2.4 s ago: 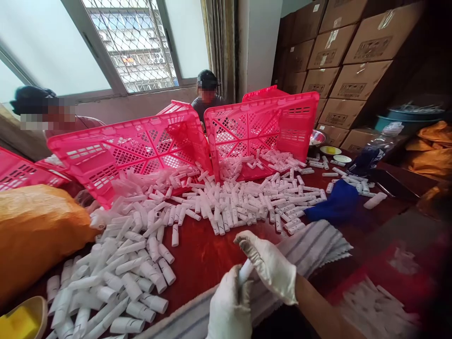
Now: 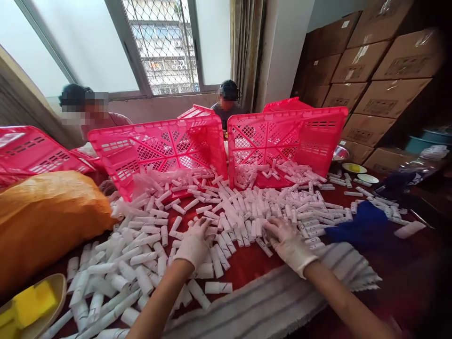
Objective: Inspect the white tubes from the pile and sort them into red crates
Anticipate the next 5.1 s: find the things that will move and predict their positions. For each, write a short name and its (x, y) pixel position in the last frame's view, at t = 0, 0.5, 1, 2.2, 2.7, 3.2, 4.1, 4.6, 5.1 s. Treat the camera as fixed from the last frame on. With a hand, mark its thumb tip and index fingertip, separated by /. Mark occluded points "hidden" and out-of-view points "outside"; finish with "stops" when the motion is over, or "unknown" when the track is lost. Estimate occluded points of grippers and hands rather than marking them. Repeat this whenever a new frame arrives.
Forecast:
white tube: hidden (226, 288) (220, 268) (261, 293) (323, 326) hidden hidden hidden hidden
white tube: hidden (254, 278) (244, 269) hidden hidden hidden hidden hidden hidden
white tube: hidden hidden hidden hidden hidden (231, 256) (255, 286) (260, 284) hidden
left hand: (209, 233)/(210, 220) (216, 290)/(223, 285) (220, 272)/(220, 261) (264, 304)/(260, 288) (266, 308)/(270, 302) (225, 259)/(231, 252) (257, 291)/(255, 289) (267, 295)/(272, 309) (225, 269)/(232, 263)
right hand: (272, 234)/(263, 226) (261, 256)/(258, 251) (245, 269)/(241, 266) (274, 277)/(272, 281) (311, 307)/(305, 302) unknown

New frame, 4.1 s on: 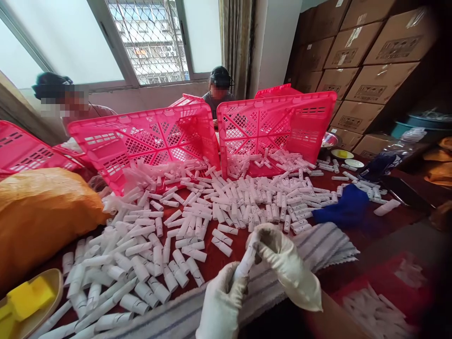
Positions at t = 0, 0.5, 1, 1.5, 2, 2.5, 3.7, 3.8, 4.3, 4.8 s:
white tube: (222, 247) (222, 247) (224, 252) (210, 239) (242, 260) (243, 256) hidden hidden hidden hidden
white tube: hidden hidden hidden hidden (215, 255) (215, 255) (218, 257) (224, 253) (238, 256) (245, 260)
white tube: hidden hidden hidden (241, 231) (241, 231) (241, 231) (241, 231) (242, 231) (257, 236) (257, 239)
left hand: (246, 269)/(246, 268) (255, 271)/(260, 284) (219, 253)/(225, 247) (220, 240)/(211, 232) (244, 265)/(245, 261) (241, 261)/(241, 278) (213, 253)/(221, 250) (219, 251)/(223, 249) (243, 259)/(241, 255) (247, 264)/(246, 269)
right hand: (253, 241)/(253, 238) (258, 256)/(254, 264) (278, 239)/(275, 230) (265, 229)/(259, 230) (248, 230)/(245, 238) (248, 242)/(249, 244) (273, 244)/(262, 238) (249, 234)/(240, 237) (255, 225)/(258, 223) (253, 238)/(255, 239)

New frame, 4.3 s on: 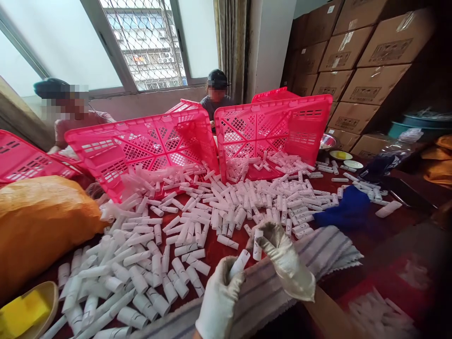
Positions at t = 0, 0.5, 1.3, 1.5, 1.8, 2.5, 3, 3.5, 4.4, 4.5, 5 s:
white tube: (227, 242) (227, 242) (231, 243) (233, 249) (238, 254) (247, 265) (249, 272) hidden hidden hidden hidden
white tube: hidden hidden (254, 231) (253, 233) (253, 245) hidden hidden hidden hidden hidden hidden
white tube: hidden hidden hidden hidden hidden hidden hidden hidden (208, 256) (215, 268) (226, 270)
white tube: hidden hidden hidden hidden hidden hidden hidden hidden (253, 250) (259, 236) (248, 243)
left hand: (245, 267)/(242, 263) (248, 273)/(247, 278) (228, 255)/(233, 242) (227, 249)/(231, 246) (236, 261)/(238, 255) (245, 276)/(240, 264) (256, 272)/(253, 269) (198, 255)/(205, 245) (209, 259)/(205, 251) (219, 269)/(212, 264) (227, 271)/(228, 268)
right hand: (256, 232)/(258, 229) (254, 246)/(256, 247) (320, 272)/(322, 271) (268, 243)/(266, 234) (255, 236)/(252, 240) (257, 247)/(258, 251) (255, 256)/(254, 265) unknown

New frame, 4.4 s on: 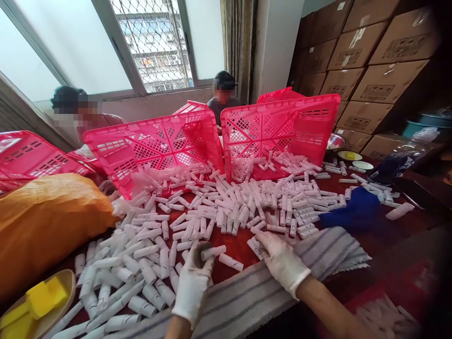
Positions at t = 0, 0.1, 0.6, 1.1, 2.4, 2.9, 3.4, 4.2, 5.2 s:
white tube: (213, 251) (219, 263) (230, 265) (244, 265) (249, 265) (247, 262) hidden hidden hidden
white tube: (257, 248) (263, 235) (253, 241) (258, 242) (260, 247) hidden hidden hidden hidden
white tube: (231, 262) (231, 262) (231, 262) (231, 262) (231, 262) (231, 262) (235, 265) (252, 261) (258, 268)
left hand: (214, 254)/(210, 247) (224, 264)/(217, 260) (231, 266)/(232, 264) (245, 273)/(238, 262) (250, 278)/(250, 270) (253, 264)/(250, 264) (227, 268)/(236, 256) (259, 273)/(256, 269) (249, 269)/(260, 293)
right hand: (262, 244)/(255, 239) (266, 243)/(259, 237) (248, 237)/(248, 230) (253, 240)/(258, 239) (260, 241)/(261, 245) (250, 241)/(252, 252) (314, 263)/(309, 258) (254, 236)/(261, 235) (261, 252)/(262, 257)

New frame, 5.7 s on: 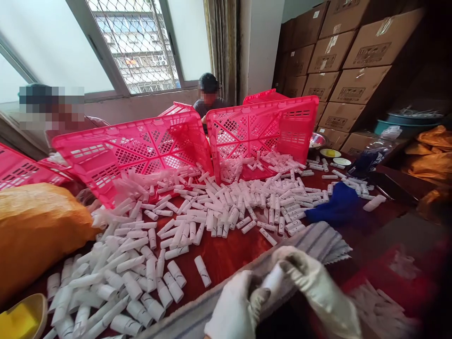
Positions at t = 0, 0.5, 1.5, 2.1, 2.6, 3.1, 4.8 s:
white tube: (202, 271) (218, 264) (232, 263) (241, 267) (244, 278) (255, 287) hidden
white tube: hidden hidden (177, 274) (177, 274) (177, 274) (177, 274) (203, 255)
left hand: (256, 281)/(256, 280) (215, 268)/(220, 260) (234, 267)/(234, 262) (242, 270)/(246, 285) (236, 274)/(248, 295) (241, 280)/(251, 309) (205, 256)/(209, 252)

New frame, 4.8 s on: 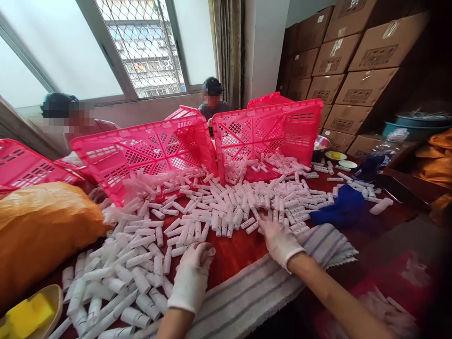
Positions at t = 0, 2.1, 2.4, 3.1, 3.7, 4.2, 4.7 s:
white tube: (208, 252) (260, 265) (260, 265) hidden hidden hidden hidden
white tube: hidden (182, 284) (182, 284) (198, 272) (226, 247) (238, 260) (245, 269)
left hand: (210, 254)/(214, 251) (262, 273)/(261, 286) (261, 269)/(262, 289) (190, 274)/(197, 269) (225, 255)/(228, 238) (238, 262)/(235, 260) (236, 267)/(248, 287)

